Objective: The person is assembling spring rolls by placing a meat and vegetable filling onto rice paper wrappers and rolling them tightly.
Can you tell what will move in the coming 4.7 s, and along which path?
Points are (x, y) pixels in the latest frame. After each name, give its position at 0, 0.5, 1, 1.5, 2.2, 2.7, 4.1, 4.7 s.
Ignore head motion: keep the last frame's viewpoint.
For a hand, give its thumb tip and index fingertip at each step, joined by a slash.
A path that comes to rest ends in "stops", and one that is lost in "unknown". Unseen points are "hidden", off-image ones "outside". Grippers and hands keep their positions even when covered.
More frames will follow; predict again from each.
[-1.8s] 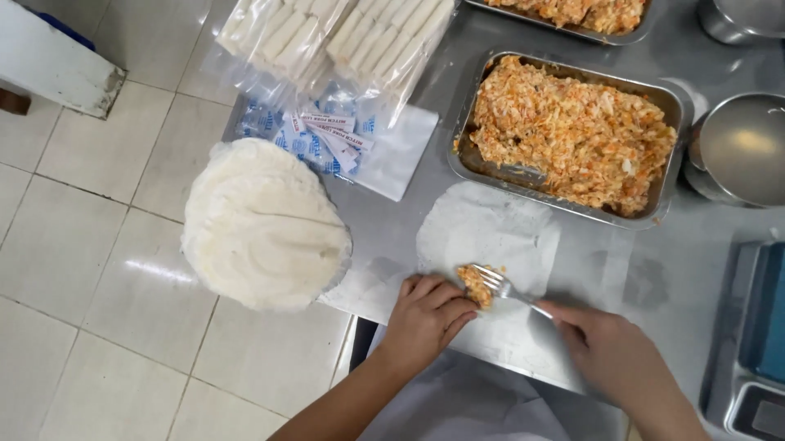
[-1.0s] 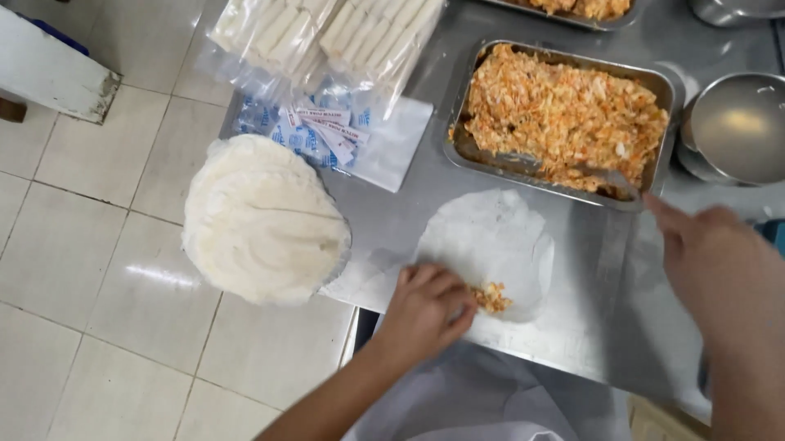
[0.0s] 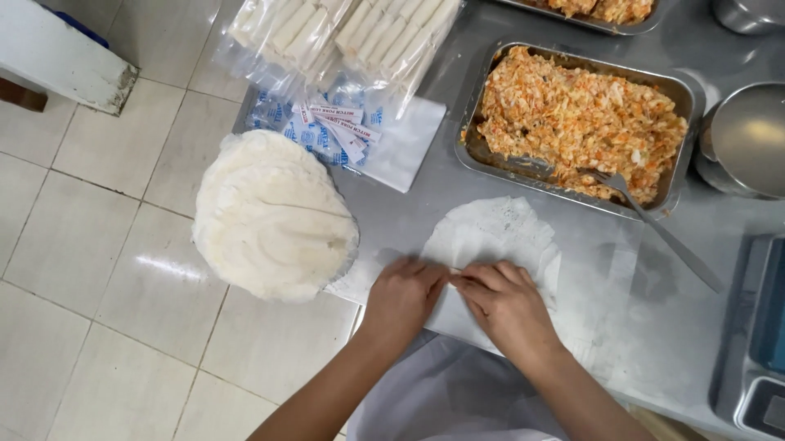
spring roll wrapper: (493, 255) (515, 252) (509, 247) (502, 244) (519, 293) (517, 298) (522, 273) (531, 252)
left hand: (438, 277)/(439, 283) (475, 289)/(510, 283) (513, 297)/(532, 254) (478, 283)/(511, 277) (512, 333)/(529, 326) (494, 332)/(494, 327) (514, 259)/(516, 255) (525, 241)/(525, 235)
right hand: (461, 289)/(450, 277) (535, 301)/(538, 276) (500, 300)/(552, 239) outside (530, 312)/(521, 249) (519, 347)/(519, 339) (546, 277)/(543, 267) (535, 263)/(534, 240)

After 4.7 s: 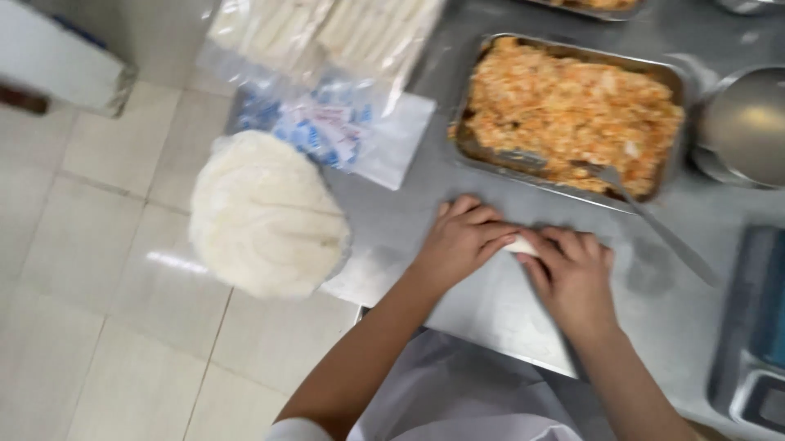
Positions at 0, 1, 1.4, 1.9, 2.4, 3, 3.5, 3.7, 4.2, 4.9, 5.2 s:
metal fork: (650, 220) (650, 220) (650, 220) (650, 220) (646, 178) (551, 166) (543, 155) (528, 133) (504, 161) (526, 278) (537, 281)
spring roll wrapper: (520, 245) hidden hidden hidden outside outside hidden hidden hidden hidden hidden
spring roll wrapper: hidden (446, 239) (471, 266) (502, 251) stops
left hand: (511, 236)/(511, 230) (366, 259)/(362, 228) (498, 350)/(483, 346) (466, 253)/(453, 253) (507, 208)/(505, 193) (457, 163)/(442, 155) (461, 166)/(444, 154) (462, 166)/(446, 155) (467, 174)/(452, 155) (462, 298)/(463, 294) (444, 296)/(451, 287)
right hand: (523, 257)/(522, 234) (731, 365)/(730, 356) (484, 346)/(485, 308) (723, 276)/(717, 262) (687, 237)/(670, 188) (598, 200)/(566, 164) (602, 176)/(563, 155) (619, 176)/(557, 139) (560, 201)/(527, 165) (568, 315)/(545, 287) (629, 250)/(597, 210)

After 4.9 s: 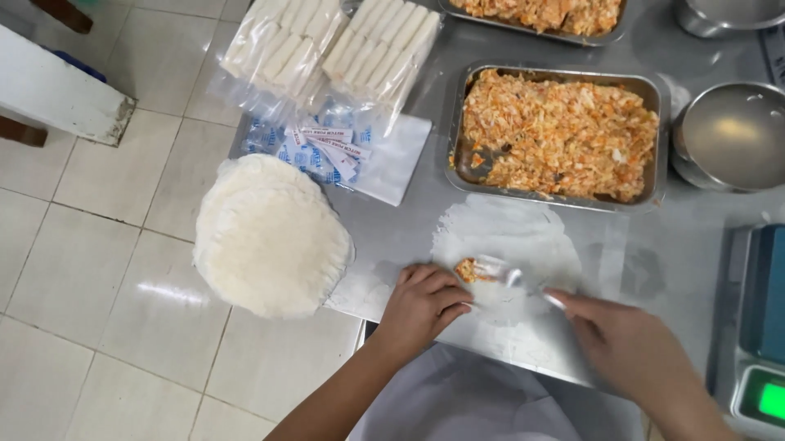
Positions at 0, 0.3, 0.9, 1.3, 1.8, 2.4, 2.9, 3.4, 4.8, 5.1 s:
metal fork: (530, 285) (541, 288) (564, 293) (621, 226) (627, 237) stops
spring roll wrapper: (505, 257) (504, 260) (504, 257) (505, 256) (489, 266) (506, 263) (503, 257) (488, 265) (525, 364) (488, 292)
left hand: (470, 306)/(470, 302) (452, 304)/(459, 295) (469, 309)/(465, 312) (479, 258)/(479, 253) (469, 303)/(469, 290) (471, 285)/(481, 283) (485, 284)/(516, 264) (469, 235)/(477, 239) (489, 388)/(510, 395) (467, 306)/(488, 294)
right hand: (573, 320)/(549, 294) (627, 253)/(594, 217) (632, 335)/(588, 298) (613, 279)/(614, 248) (483, 309)/(482, 294) (474, 283)/(472, 241) (526, 296)/(515, 287) (492, 300)/(504, 261) (547, 325)/(552, 319) (721, 171)/(745, 151)

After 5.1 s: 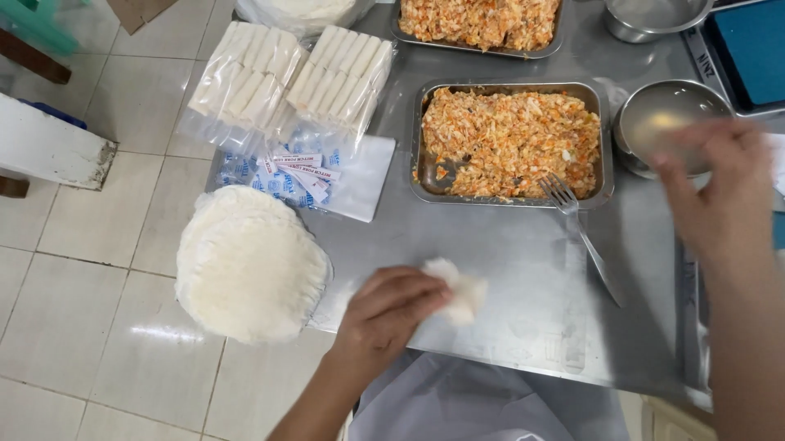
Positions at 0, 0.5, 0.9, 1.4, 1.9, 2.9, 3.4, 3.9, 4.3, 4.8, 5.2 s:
spring roll wrapper: (454, 292) (448, 290) (453, 290) (453, 278) (451, 272) (455, 274) (744, 272) outside stops
thin stack of round wrappers: hidden hidden hidden hidden hidden hidden hidden (285, 286) (509, 276) (501, 279) (504, 284)
left hand: (430, 305)/(448, 292) (449, 327)/(457, 322) (455, 330)/(457, 322) (444, 307)/(446, 296) (445, 285)/(445, 283) (453, 283)/(459, 263) (326, 271)/(322, 271) (267, 296)/(268, 287) (489, 307)/(489, 315) (489, 285)/(477, 297) (507, 272)/(502, 278)
right hand: (656, 158)/(674, 139) (507, 310)/(494, 236) (461, 309)/(449, 242) (458, 326)/(457, 296) (450, 307)/(449, 288) (477, 291)/(467, 264) (740, 299)/(771, 279) (762, 270)/(766, 266) (538, 334)/(541, 323) (540, 318)/(549, 323) (556, 311)/(583, 334)

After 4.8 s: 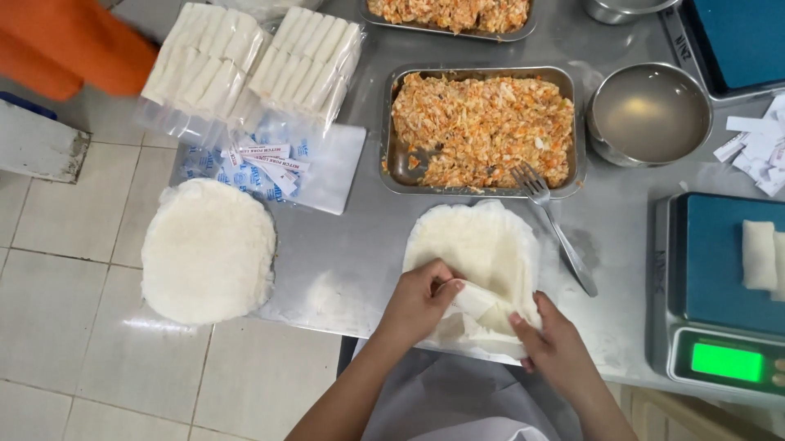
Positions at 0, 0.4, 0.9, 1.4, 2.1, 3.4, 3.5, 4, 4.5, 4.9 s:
thin stack of round wrappers: (472, 276) (475, 281) (473, 288) (468, 292) (458, 286) (453, 302) (443, 300) (465, 286) (364, 299) (412, 249)
single round wrapper: hidden hidden hidden hidden hidden (453, 313) (451, 314) (230, 321) (217, 255) (217, 255)
left hand: (459, 283)/(447, 295) (477, 269)/(472, 274) (469, 264)/(463, 266) (485, 272)/(485, 277) (487, 281)/(481, 261) (430, 259)/(431, 248) (451, 264)/(439, 247) (140, 316)/(159, 364) (376, 354)/(377, 302) (440, 292)/(443, 273)
right hand: (511, 313)/(521, 318) (527, 306)/(553, 328) (528, 293)/(532, 272) (489, 281)/(513, 271) (499, 267)/(509, 265) (496, 275)/(479, 254) (474, 266)/(474, 254) (509, 248)/(518, 259) (409, 270)/(397, 255) (482, 287)/(477, 264)

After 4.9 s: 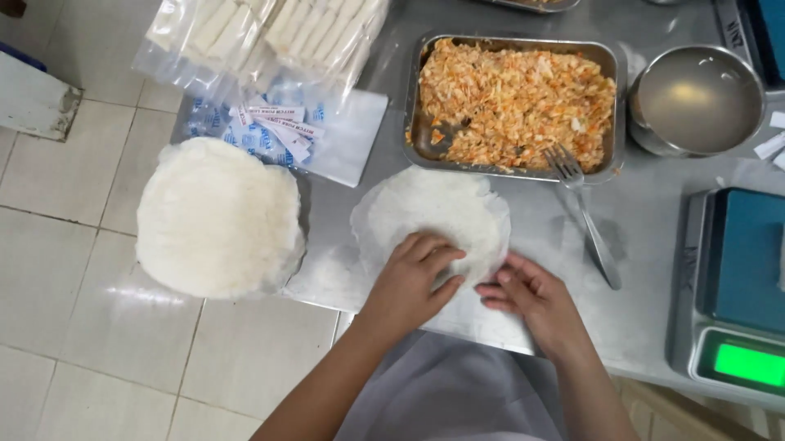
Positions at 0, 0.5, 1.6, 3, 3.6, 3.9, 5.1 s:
thin stack of round wrappers: (432, 230) (441, 245) (455, 261) (461, 238) (427, 240) (438, 246) (440, 268)
left hand: (460, 277)/(464, 257) (486, 289)/(489, 285) (506, 317)/(506, 320) (377, 300)/(387, 290) (472, 272)/(466, 282) (485, 290)/(480, 304) (450, 296)/(473, 274)
right hand: (502, 275)/(497, 252) (495, 284)/(510, 250) (512, 300)/(526, 269) (583, 291)/(508, 291) (513, 268)/(509, 242) (492, 287)/(498, 258) (482, 295)/(488, 270)

